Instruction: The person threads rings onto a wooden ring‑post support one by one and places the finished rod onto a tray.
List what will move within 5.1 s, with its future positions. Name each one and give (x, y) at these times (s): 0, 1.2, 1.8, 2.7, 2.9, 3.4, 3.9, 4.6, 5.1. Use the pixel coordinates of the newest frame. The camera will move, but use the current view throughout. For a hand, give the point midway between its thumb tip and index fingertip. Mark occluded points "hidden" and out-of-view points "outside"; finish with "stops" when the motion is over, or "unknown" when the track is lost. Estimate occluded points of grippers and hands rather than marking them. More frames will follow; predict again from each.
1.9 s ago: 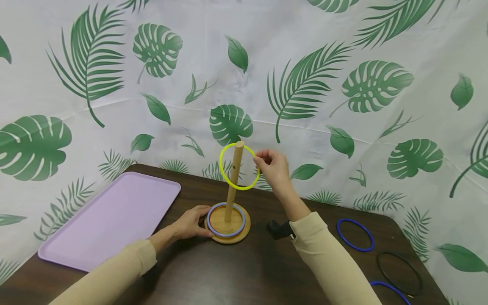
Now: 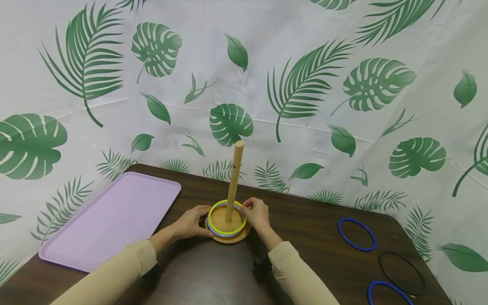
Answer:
right hand: (245, 207) (256, 208) (281, 210) (342, 230) (361, 240) (392, 265) (403, 282) (409, 295) (407, 295)

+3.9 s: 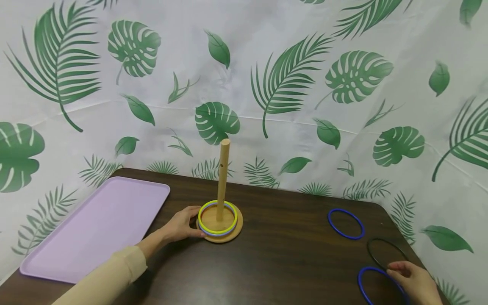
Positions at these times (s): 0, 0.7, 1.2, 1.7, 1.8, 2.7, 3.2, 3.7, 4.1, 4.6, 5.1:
dark blue plastic ring: (382, 287) (382, 287) (379, 285) (374, 282) (373, 281) (330, 224) (300, 193) (273, 171) (251, 162) (234, 159) (227, 162)
right hand: (389, 267) (395, 279) (394, 279) unknown

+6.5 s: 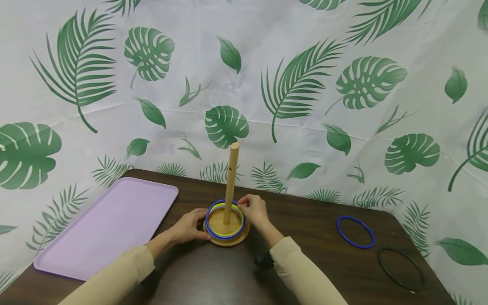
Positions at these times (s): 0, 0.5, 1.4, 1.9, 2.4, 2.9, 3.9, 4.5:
right hand: (241, 206) (241, 207) (247, 207) (270, 204) (305, 207) (336, 215) (400, 243) (414, 252)

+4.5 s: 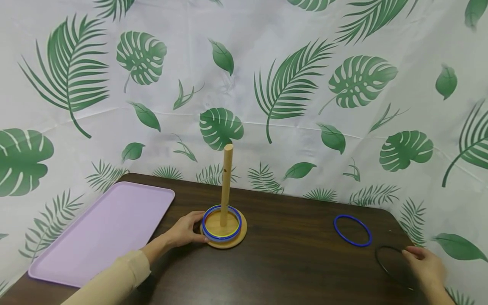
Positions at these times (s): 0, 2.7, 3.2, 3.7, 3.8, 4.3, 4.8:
black plastic ring: (398, 267) hidden hidden hidden (374, 232) (339, 206) (312, 187)

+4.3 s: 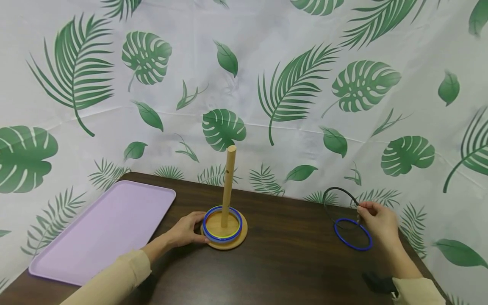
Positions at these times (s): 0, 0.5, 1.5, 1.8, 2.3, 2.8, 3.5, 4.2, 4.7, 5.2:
black plastic ring: (341, 209) (315, 190) (274, 168) (260, 162) (239, 160) (233, 170) (228, 212) (224, 220) stops
right hand: (361, 206) (332, 184) (290, 160) (277, 153) (258, 151) (251, 161) (245, 200) (240, 207) stops

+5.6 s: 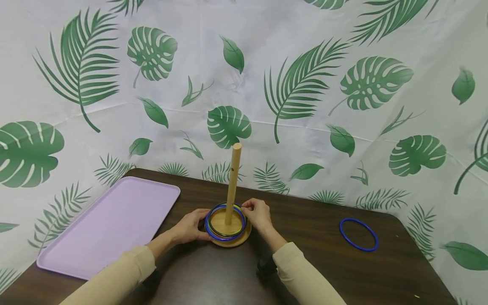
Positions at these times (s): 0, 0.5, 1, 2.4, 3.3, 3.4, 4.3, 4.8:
right hand: (244, 208) (246, 207) (264, 202) (357, 219) (383, 233) (383, 235) (380, 239) (380, 239)

